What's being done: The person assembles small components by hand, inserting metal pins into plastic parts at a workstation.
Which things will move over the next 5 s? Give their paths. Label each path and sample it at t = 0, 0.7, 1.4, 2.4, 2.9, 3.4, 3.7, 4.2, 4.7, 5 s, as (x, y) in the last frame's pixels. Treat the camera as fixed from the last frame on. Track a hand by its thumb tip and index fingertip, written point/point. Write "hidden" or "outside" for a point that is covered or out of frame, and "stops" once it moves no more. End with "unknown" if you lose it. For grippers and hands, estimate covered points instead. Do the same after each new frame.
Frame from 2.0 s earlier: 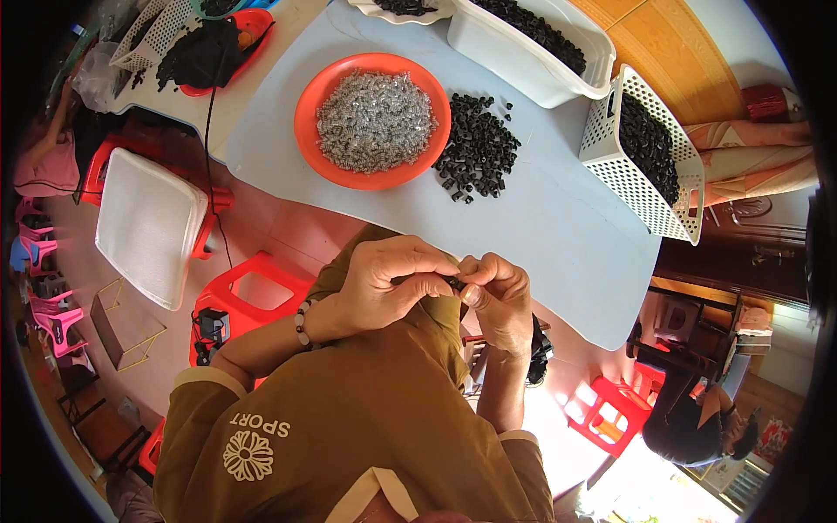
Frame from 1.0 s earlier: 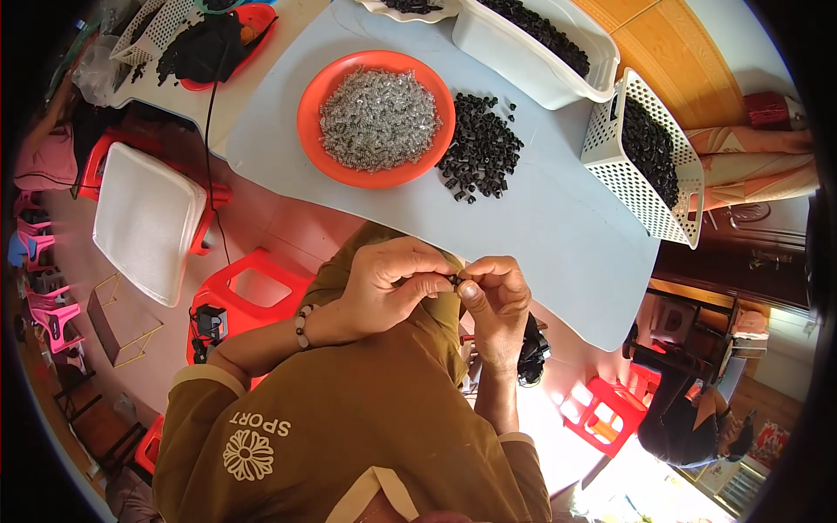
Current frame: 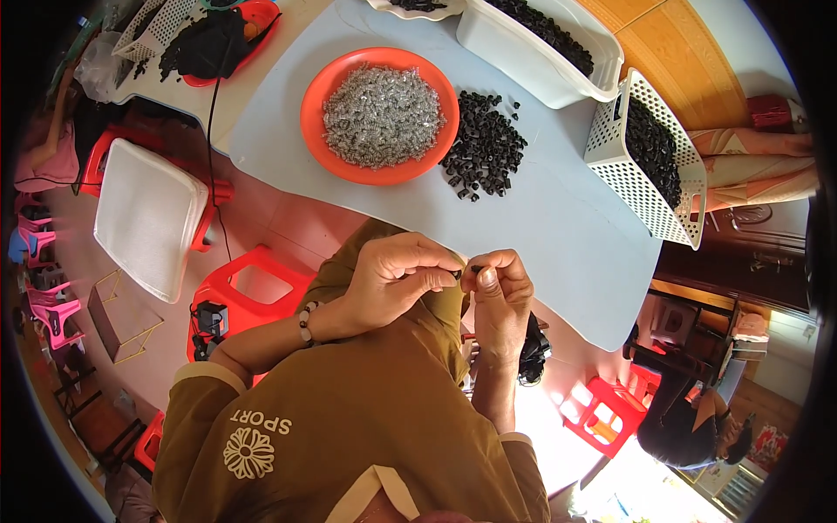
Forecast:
small black plastic clip: (456, 275) (461, 277) (457, 294) (475, 271) (477, 287) (469, 288) (468, 296) (465, 306) (462, 278) (457, 260)
left hand: (448, 276)/(459, 265) (441, 273)/(456, 267) (441, 287)/(456, 283) (463, 274)/(479, 264) (453, 281)/(488, 271) (447, 281)/(472, 274) (448, 284)/(471, 280) (457, 317)/(470, 302) (450, 282)/(456, 265) (450, 273)/(461, 244)
right hand: (483, 268)/(481, 266) (477, 275)/(469, 271) (460, 293)/(468, 295) (488, 267)/(475, 264) (493, 288)/(468, 275) (493, 291)/(473, 281) (487, 296)/(457, 278) (486, 305)/(454, 287) (496, 270)/(448, 262) (492, 263)/(471, 255)

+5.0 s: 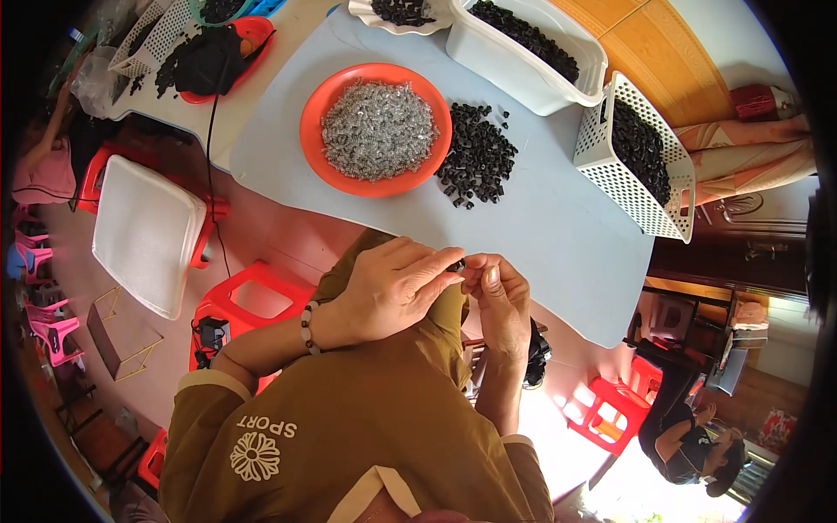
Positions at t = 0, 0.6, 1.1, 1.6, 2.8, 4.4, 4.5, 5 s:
small black plastic clip: (455, 265) (550, 203) hidden hidden hidden hidden hidden hidden
left hand: (450, 278)/(458, 250) (455, 260)/(465, 236) (446, 260)/(454, 251) (449, 247)/(454, 240) (397, 192)/(411, 184) (387, 134)/(395, 150) (386, 132)/(395, 144) (383, 134)/(380, 125)
right hand: (489, 267)/(468, 260) (557, 205)/(557, 201) (513, 202)/(514, 191) (498, 219)/(502, 214) (394, 129)/(388, 111) (409, 139)/(408, 115) (407, 136)/(408, 108) (397, 119)/(401, 132)

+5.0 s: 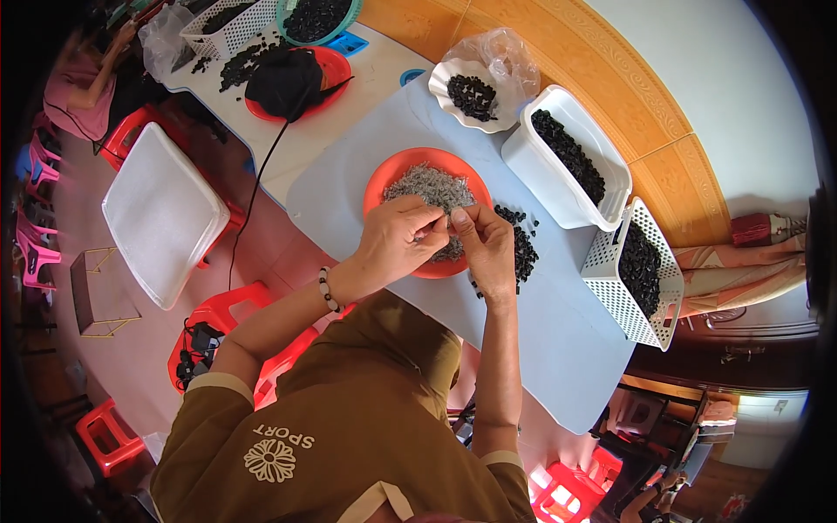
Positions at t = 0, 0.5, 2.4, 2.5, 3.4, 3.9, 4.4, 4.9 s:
small black plastic part: hidden hidden (467, 296) (466, 296) hidden hidden (488, 318) (482, 340)
left hand: (440, 223)/(439, 215) (438, 218)/(437, 215) (456, 295)/(464, 287) (459, 296)/(467, 288) (461, 311)/(469, 306) (463, 317)/(469, 313) (485, 316)/(495, 316) (478, 341)/(488, 339)
right hand: (454, 213)/(453, 223) (457, 221)/(456, 208) outside/(561, 481) outside/(562, 485) outside/(452, 504) outside/(454, 497) (450, 475)/(470, 462) (480, 346)/(490, 334)

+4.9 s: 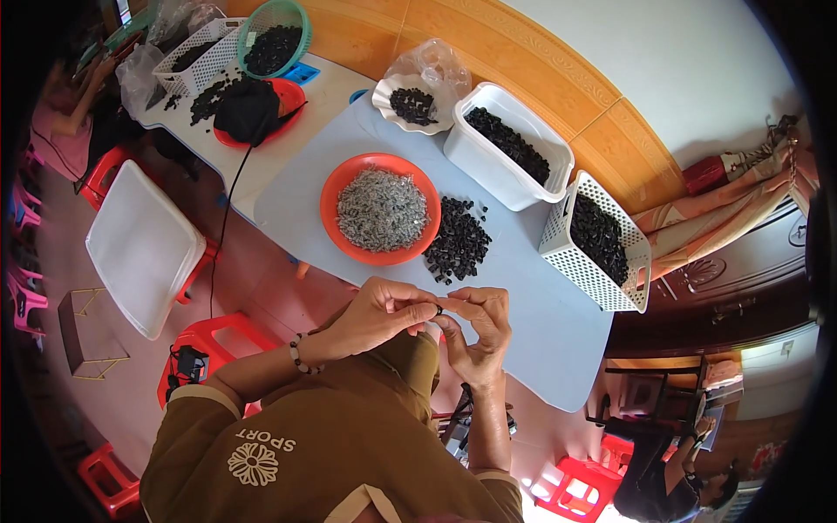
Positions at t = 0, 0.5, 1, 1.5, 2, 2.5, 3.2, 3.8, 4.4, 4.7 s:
small black plastic part: (438, 310) (431, 318) (425, 313) (421, 314) (433, 311) (434, 296) (436, 321) (437, 333) (423, 315) (433, 323)
small black plastic part: hidden hidden hidden (479, 213) (487, 224) (472, 257) (445, 326) hidden hidden hidden
left hand: (434, 310)/(444, 308) (425, 322)/(433, 319) (419, 316)/(425, 312) (415, 315)/(421, 312) (431, 315)/(436, 313) (428, 301)/(434, 292) (432, 324)/(436, 315) (419, 330)/(436, 320) (418, 319)/(422, 312) (427, 325)/(431, 319)
right hand: (439, 318)/(444, 301) (447, 318)/(449, 301) (501, 230)/(497, 225) (488, 206)/(483, 204) (495, 222)/(492, 219) (475, 262)/(476, 253) (446, 326)/(448, 323) (437, 339)/(442, 334) (428, 327)/(434, 319) (441, 338)/(446, 324)

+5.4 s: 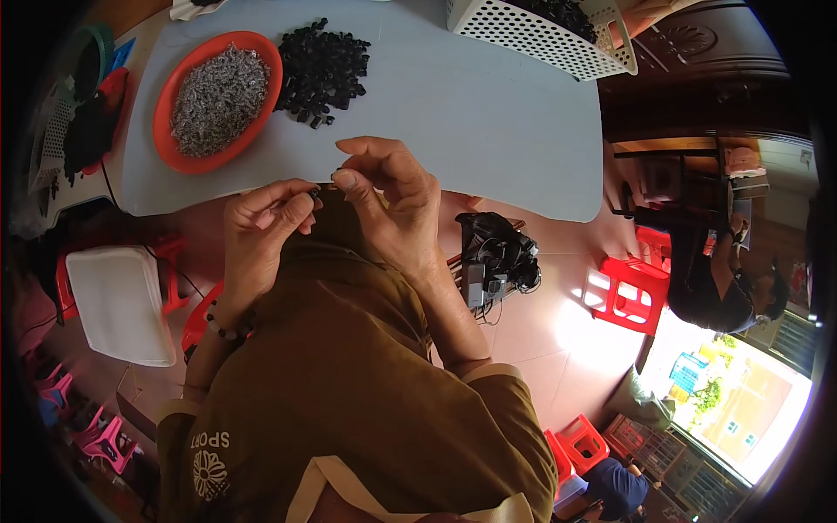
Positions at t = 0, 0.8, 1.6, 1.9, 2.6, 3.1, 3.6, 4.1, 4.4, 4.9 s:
small black plastic part: (314, 192) (323, 212) (329, 232) (333, 239) (335, 221) (339, 231) (324, 219) (328, 194) hidden hidden
small black plastic part: (336, 174) (341, 212) hidden hidden hidden hidden hidden hidden hidden hidden
left hand: (306, 199)/(314, 187) (320, 217)/(321, 200) (317, 233)/(314, 220) (320, 237)/(322, 227) (326, 232)/(318, 213) (328, 240)/(322, 218) (315, 235)/(310, 215) (317, 210)/(313, 188) (327, 198)/(321, 173) (328, 204)/(335, 191)
right hand: (340, 175)/(342, 162) (347, 208)/(349, 207) (342, 223)/(348, 221) (342, 236)/(349, 233) (353, 201)/(323, 205) (357, 220)/(327, 217) (345, 201)/(315, 216) (331, 200)/(333, 190) (448, 29)/(451, 24) (390, 86)/(384, 74)

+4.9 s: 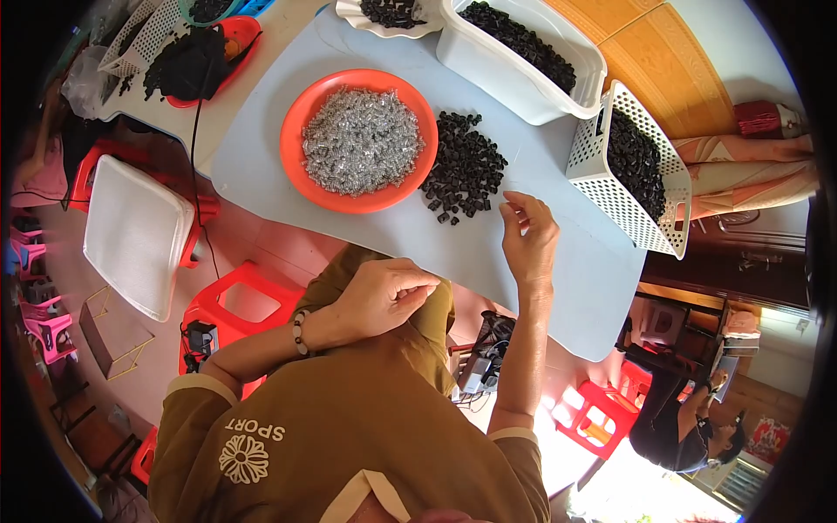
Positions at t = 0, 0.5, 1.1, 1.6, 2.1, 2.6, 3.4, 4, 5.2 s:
small black plastic part: hidden (488, 205) (451, 256) hidden hidden hidden (383, 210) (406, 256) (428, 270)
tiny metal spring pin: hidden hidden hidden hidden hidden (382, 145) (402, 211) (411, 254) hidden
left hand: (426, 289)/(436, 281) (422, 293)/(430, 287) (441, 264)/(444, 243) (423, 262)/(431, 259) (405, 250)/(415, 248) (391, 243)/(400, 237) (378, 218)/(386, 200) (406, 261)/(415, 252) (422, 276)/(431, 265)
right hand: (507, 207)/(508, 195) (493, 212)/(498, 204) (451, 262)/(454, 249) (435, 269)/(430, 252) (411, 183)/(408, 172) (392, 146)/(394, 141) (410, 201)/(405, 217) (417, 255)/(428, 258) (493, 217)/(497, 214)

